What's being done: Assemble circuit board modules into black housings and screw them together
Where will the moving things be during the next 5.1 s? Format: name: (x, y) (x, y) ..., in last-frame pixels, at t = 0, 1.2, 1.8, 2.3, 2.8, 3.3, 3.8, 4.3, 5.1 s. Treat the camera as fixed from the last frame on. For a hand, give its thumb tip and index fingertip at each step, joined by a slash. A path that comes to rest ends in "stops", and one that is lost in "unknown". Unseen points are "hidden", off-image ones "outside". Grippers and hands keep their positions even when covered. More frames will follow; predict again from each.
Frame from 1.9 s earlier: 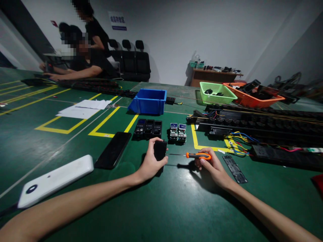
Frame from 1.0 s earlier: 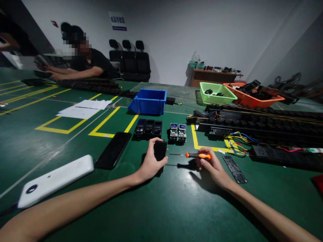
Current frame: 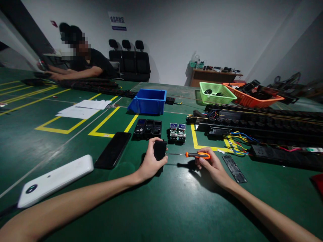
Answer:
right hand: (200, 158)/(199, 154) (199, 157)/(198, 155) (200, 158)/(198, 151) (200, 157)/(198, 154) (200, 155)/(199, 160) (199, 158)/(199, 155) (200, 156)/(199, 162) (199, 158)/(197, 155) (198, 159)/(198, 155)

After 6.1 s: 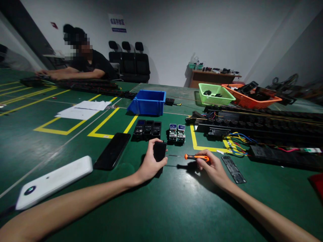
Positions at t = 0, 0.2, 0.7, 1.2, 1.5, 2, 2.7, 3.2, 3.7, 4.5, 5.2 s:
right hand: (197, 159)/(196, 157) (198, 157)/(198, 161) (197, 160)/(197, 157) (197, 160)/(196, 158) (197, 161)/(197, 157) (197, 160)/(196, 158) (198, 161)/(196, 157) (197, 162)/(197, 159) (195, 161)/(196, 159) (194, 162)/(194, 161) (194, 165)/(192, 164)

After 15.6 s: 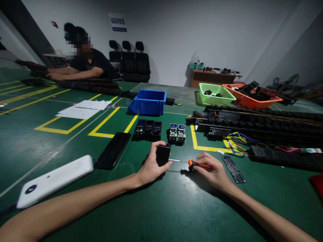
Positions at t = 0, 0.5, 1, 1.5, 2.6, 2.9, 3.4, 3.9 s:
right hand: (195, 168)/(193, 165) (200, 160)/(197, 157) (198, 163)/(200, 161) (199, 160)/(197, 157) (198, 161)/(196, 160) (199, 163)/(197, 160) (199, 161)/(195, 159) (198, 164)/(197, 162)

